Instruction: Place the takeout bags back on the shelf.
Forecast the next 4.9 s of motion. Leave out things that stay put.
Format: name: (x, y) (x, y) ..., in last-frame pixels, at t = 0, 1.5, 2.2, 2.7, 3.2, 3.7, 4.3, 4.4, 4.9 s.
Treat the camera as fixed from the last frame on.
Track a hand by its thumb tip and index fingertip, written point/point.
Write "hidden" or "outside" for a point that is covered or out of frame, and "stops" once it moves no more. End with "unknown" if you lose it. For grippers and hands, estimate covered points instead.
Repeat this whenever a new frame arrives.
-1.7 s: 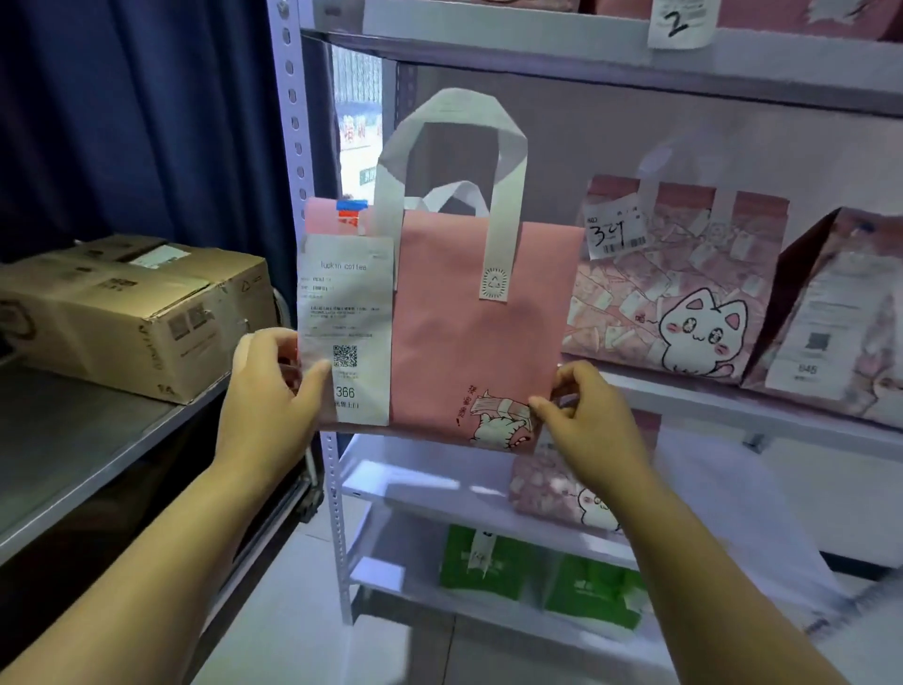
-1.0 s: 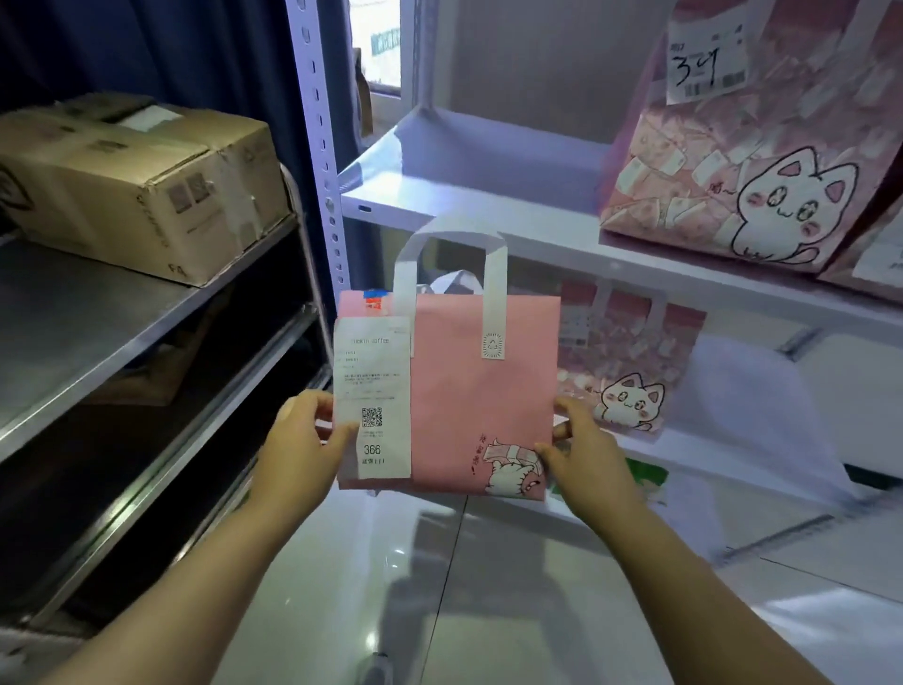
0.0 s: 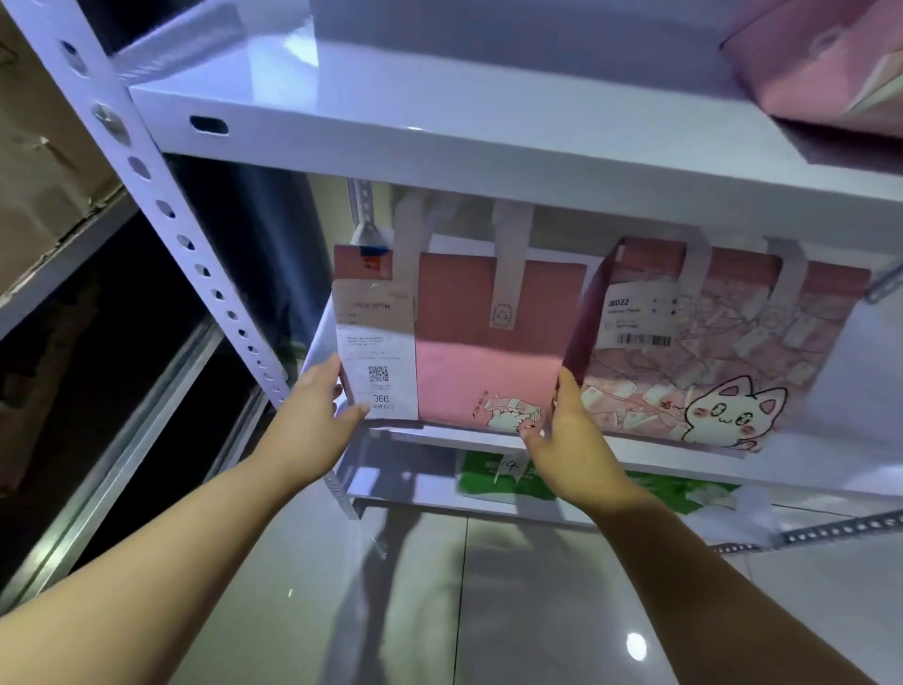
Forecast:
green pizza bag marked 14: (505, 473) (505, 473) (521, 466) (523, 559) outside hidden hidden hidden hidden
left hand: (365, 400)/(374, 356) (474, 542)/(472, 542) (469, 482)/(467, 472) (449, 571)/(451, 580) outside outside unknown
right hand: (529, 429)/(540, 370) (596, 550)/(582, 547) (559, 497)/(563, 498) (587, 587)/(578, 598) outside outside unknown

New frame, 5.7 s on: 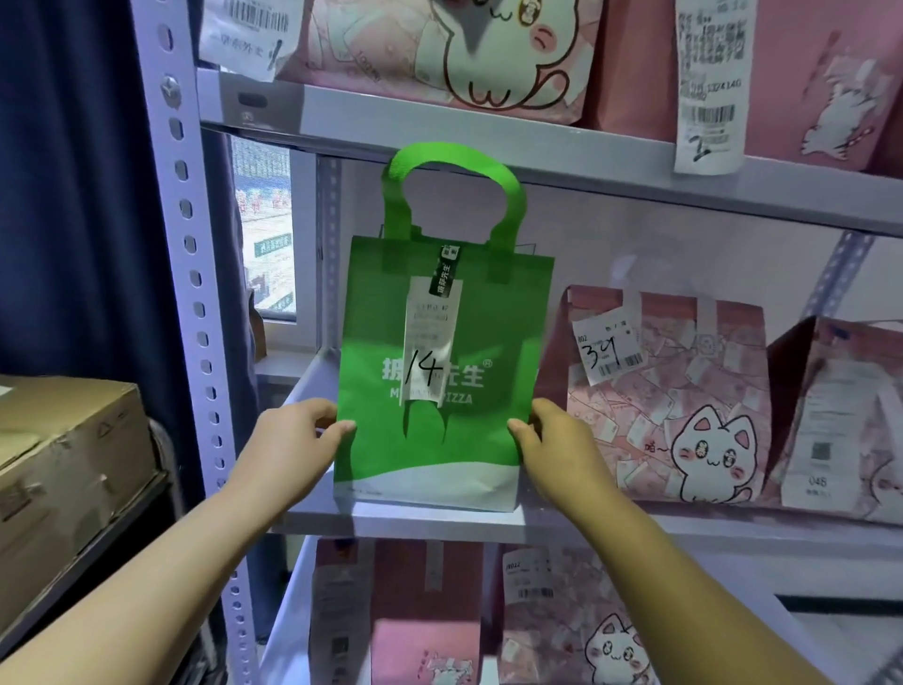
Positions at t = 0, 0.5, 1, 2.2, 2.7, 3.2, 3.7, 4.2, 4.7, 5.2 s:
green pizza bag marked 14: (439, 374) (440, 366) (460, 372) hidden hidden hidden hidden hidden hidden hidden
left hand: (351, 418)/(336, 438) (345, 409)/(332, 400) (485, 513)/(476, 516) outside outside outside outside outside outside outside
right hand: (511, 417)/(520, 419) (532, 416)/(538, 412) (658, 536)/(659, 544) outside outside outside outside outside outside outside

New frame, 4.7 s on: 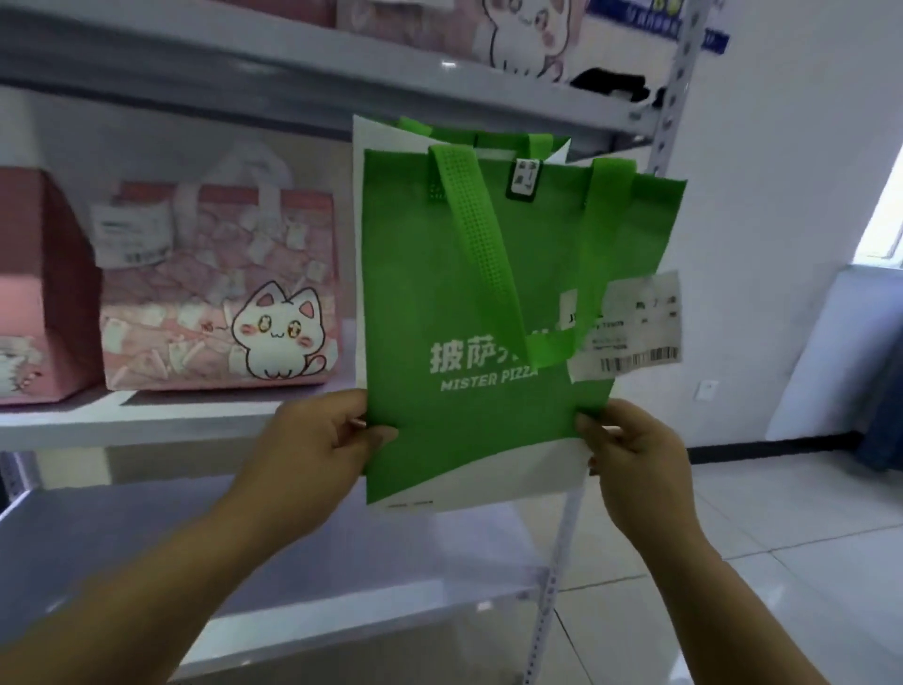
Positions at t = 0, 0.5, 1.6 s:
green pizza bag with barcode label: (497, 328) (463, 289) (444, 286)
left hand: (384, 428)/(412, 417) (378, 341)/(390, 335) (373, 342)/(375, 343)
right hand: (584, 416)/(571, 410) (538, 338)/(525, 329) (501, 354)/(506, 341)

